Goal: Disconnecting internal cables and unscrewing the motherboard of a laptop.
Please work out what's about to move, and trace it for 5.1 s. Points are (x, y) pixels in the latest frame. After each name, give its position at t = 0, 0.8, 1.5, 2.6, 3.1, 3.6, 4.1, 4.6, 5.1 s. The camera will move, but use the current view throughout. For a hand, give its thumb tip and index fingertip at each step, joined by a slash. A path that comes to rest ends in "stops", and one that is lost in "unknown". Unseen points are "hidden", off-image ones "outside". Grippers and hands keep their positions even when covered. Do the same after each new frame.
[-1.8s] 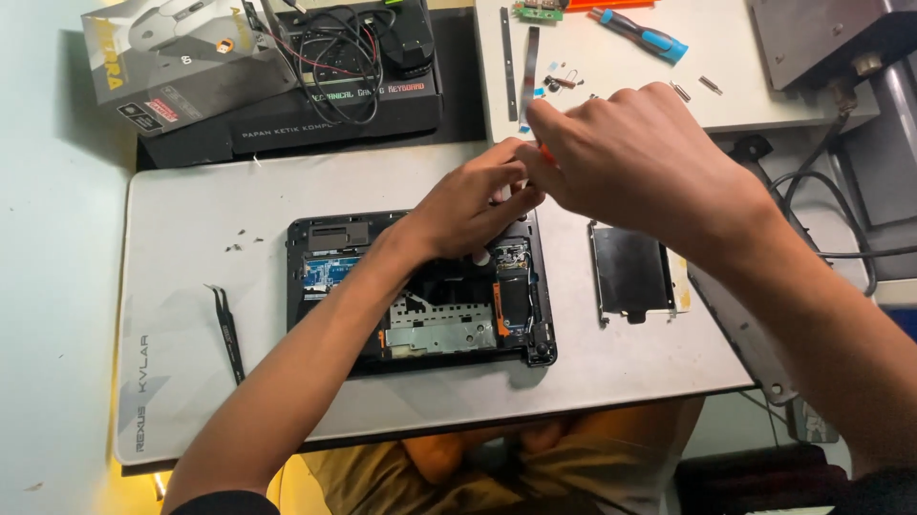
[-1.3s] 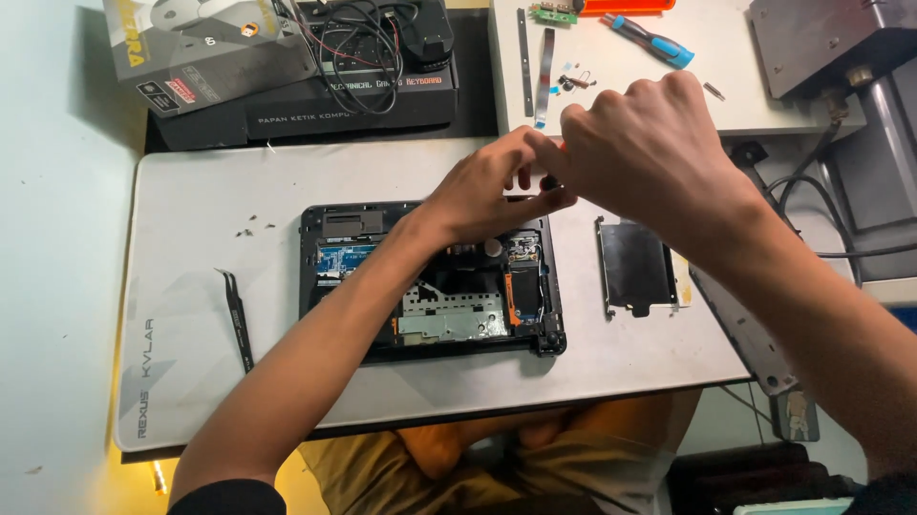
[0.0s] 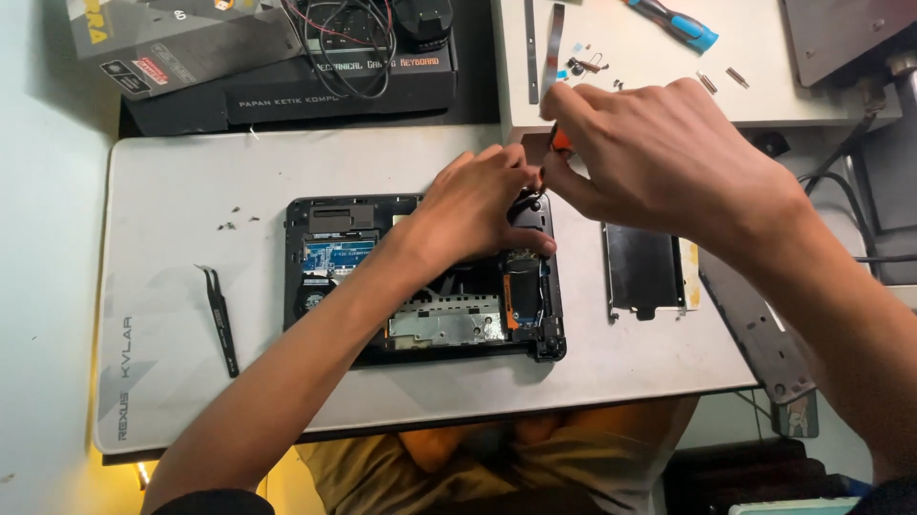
orange and black screwdriver: (559, 143) (572, 147) (568, 147) (572, 154) (563, 166) (585, 150) (561, 164) (310, 209) (366, 187)
small screw: hidden hidden hidden hidden hidden hidden hidden (246, 234) (283, 203)
left hand: (547, 257)/(534, 199) (557, 253)/(528, 203) (557, 254)/(529, 204) (559, 254)/(531, 201) (560, 251)/(527, 203) (560, 253)/(529, 210) (527, 235)/(520, 204) (197, 205)/(199, 208) (222, 214)/(223, 214)
right hand: (550, 149)/(595, 138) (544, 157)/(603, 120) (549, 148)/(606, 141) (558, 146)/(628, 154) (556, 181)/(561, 153) (567, 176)/(579, 155) (534, 185)/(558, 161) (299, 225)/(293, 203) (352, 203)/(351, 176)

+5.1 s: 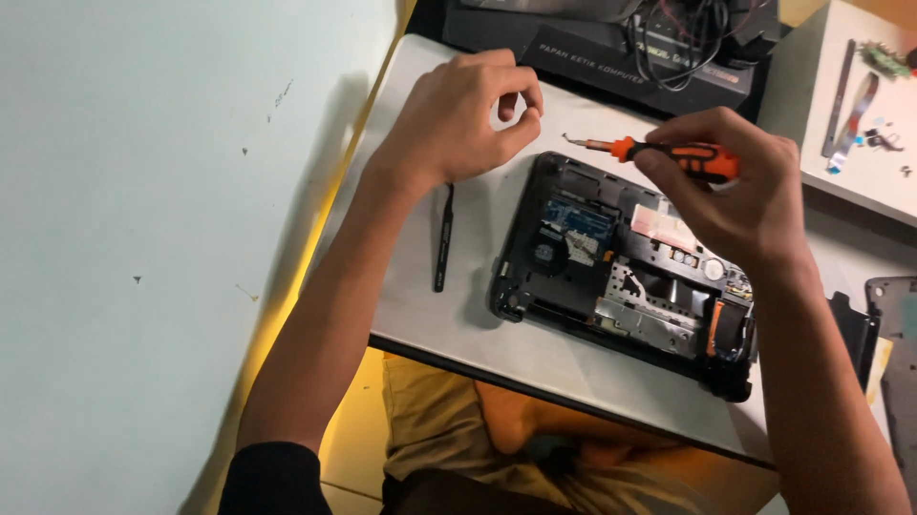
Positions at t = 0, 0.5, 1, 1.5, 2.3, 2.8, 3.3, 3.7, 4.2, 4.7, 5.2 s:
orange and black screwdriver: (671, 156) (797, 181) (780, 187) (773, 197) (767, 202) (774, 202) (761, 128) (649, 70) (646, 79) (636, 83) (632, 80)
small screw: (565, 136) (751, 121) (720, 128) (704, 150) (692, 156) (695, 170) hidden hidden hidden hidden hidden
left hand: (531, 120)/(530, 121) (772, 144)/(778, 113) (736, 124)/(731, 122) (717, 147)/(724, 152) (692, 150)/(702, 156) (703, 171)/(692, 172) (665, 167)/(659, 160) (586, 134)/(592, 133) (585, 138)/(590, 136) (584, 139)/(588, 141) (603, 152)/(613, 112)
right hand: (642, 165)/(661, 140) (805, 186)/(816, 167) (782, 190)/(787, 172) (770, 189)/(773, 181) (736, 195)/(756, 178) (776, 201)/(788, 193) (737, 132)/(770, 104) (635, 88)/(647, 54) (633, 91)/(647, 62) (624, 95)/(637, 64) (576, 83)/(663, 96)

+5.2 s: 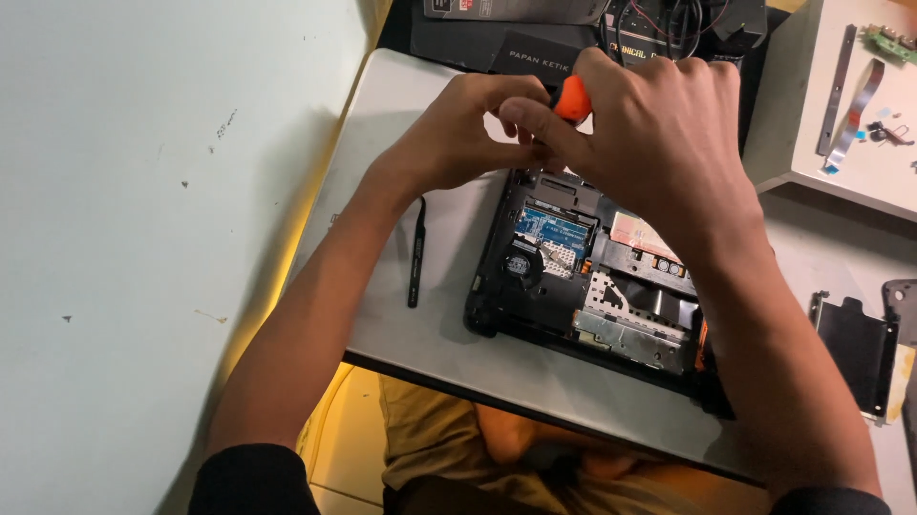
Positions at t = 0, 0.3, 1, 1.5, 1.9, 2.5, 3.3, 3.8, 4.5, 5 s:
orange and black screwdriver: (569, 102) (558, 96) (566, 96) (563, 98) (560, 98) (556, 96) (561, 96) (553, 93) (571, 97) (532, 118)
left hand: (549, 173)/(553, 134) (541, 164)/(559, 131) (545, 158)/(548, 138) (542, 156)/(540, 134) (541, 157)/(544, 138) (540, 151)/(550, 145) (547, 156)/(548, 141) (537, 140)/(551, 130) (547, 165)/(544, 148) (534, 169)/(553, 148)
right hand: (512, 108)/(603, 114) (525, 96)/(568, 80) (507, 96)/(599, 101) (508, 102)/(574, 62) (509, 106)/(555, 61) (543, 97)/(549, 51) (513, 132)/(583, 62) (543, 103)/(560, 51) (523, 118)/(582, 77) (526, 132)/(529, 69)

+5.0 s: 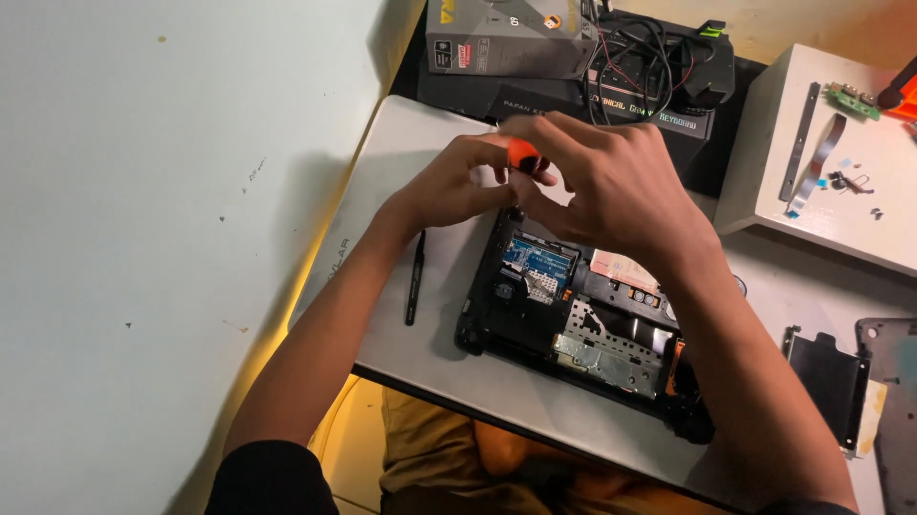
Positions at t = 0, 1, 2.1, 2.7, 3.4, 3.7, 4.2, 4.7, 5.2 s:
orange and black screwdriver: (523, 157) (535, 158) (525, 157) (539, 154) (542, 167) (647, 197) (664, 231) (653, 237) (648, 236)
small screw: hidden hidden hidden hidden hidden (558, 182) (584, 202) (584, 218) (576, 218)
left hand: (526, 200)/(543, 183) (518, 202)/(529, 177) (484, 186)/(495, 195) (429, 147)/(431, 159) (440, 159)/(443, 160) (525, 205)/(529, 176) (576, 222)/(579, 211) (571, 218)/(568, 219) (570, 212)/(557, 213)
right hand: (518, 169)/(521, 118) (521, 160)/(549, 151) (522, 170)/(540, 159) (521, 176)/(548, 161) (530, 174)/(538, 155) (629, 205)/(644, 186) (649, 224)/(659, 212) (639, 233)/(646, 220) (634, 246)/(651, 221)

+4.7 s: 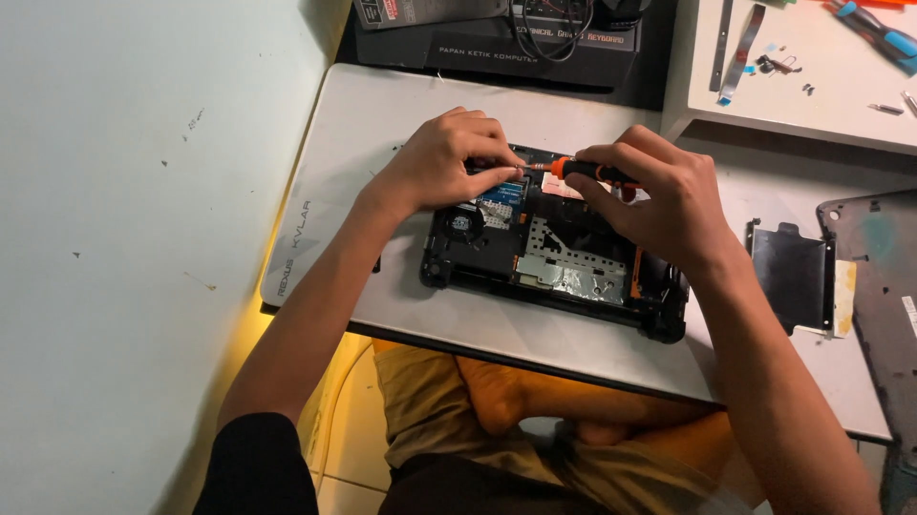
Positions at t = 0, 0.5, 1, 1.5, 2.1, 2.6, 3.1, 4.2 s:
orange and black screwdriver: (589, 172) (589, 173) (591, 169) (503, 209) (475, 217) (451, 222) (422, 219) (413, 234)
left hand: (514, 169)/(511, 171) (515, 164)/(502, 168) (512, 161)/(505, 161) (429, 252)/(424, 232) (428, 277)/(420, 261) (431, 270)/(420, 257) (428, 269)/(414, 259) (418, 283)/(405, 243)
right hand: (576, 170)/(578, 156) (579, 186)/(588, 157) (575, 178)/(591, 152) (497, 228)/(499, 201) (466, 232)/(463, 206) (448, 224)/(439, 198) (430, 242)/(459, 206) (369, 243)/(437, 204)

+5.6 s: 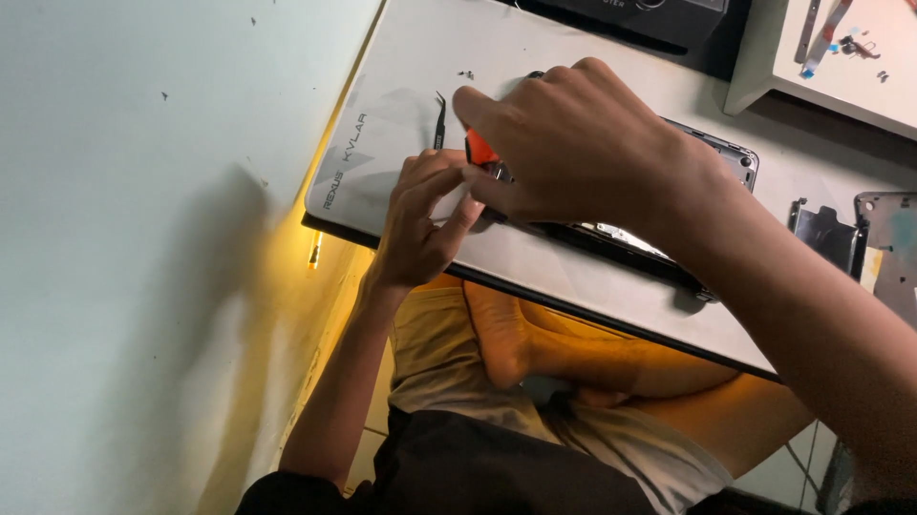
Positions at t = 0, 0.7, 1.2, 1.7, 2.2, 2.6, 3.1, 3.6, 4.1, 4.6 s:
orange and black screwdriver: (481, 150) (493, 156) (488, 170) (493, 164) (488, 150) (490, 143) (493, 141) (492, 153) (491, 149) (491, 165)
left hand: (482, 199)/(492, 179) (489, 207)/(491, 179) (493, 197)/(495, 166) (499, 205)/(488, 180) (489, 198)/(499, 164) (487, 197)/(497, 163) (481, 186)/(498, 175) (466, 186)/(488, 168) (464, 210)/(472, 170) (493, 228)/(478, 191)
right hand: (472, 162)/(502, 127) (473, 163)/(504, 128) (464, 146)/(526, 132) (453, 166)/(519, 134) (474, 156)/(494, 110) (476, 159)/(498, 110) (466, 140)/(521, 117) (453, 158)/(537, 143) (476, 150)/(508, 132) (478, 161)/(527, 147)

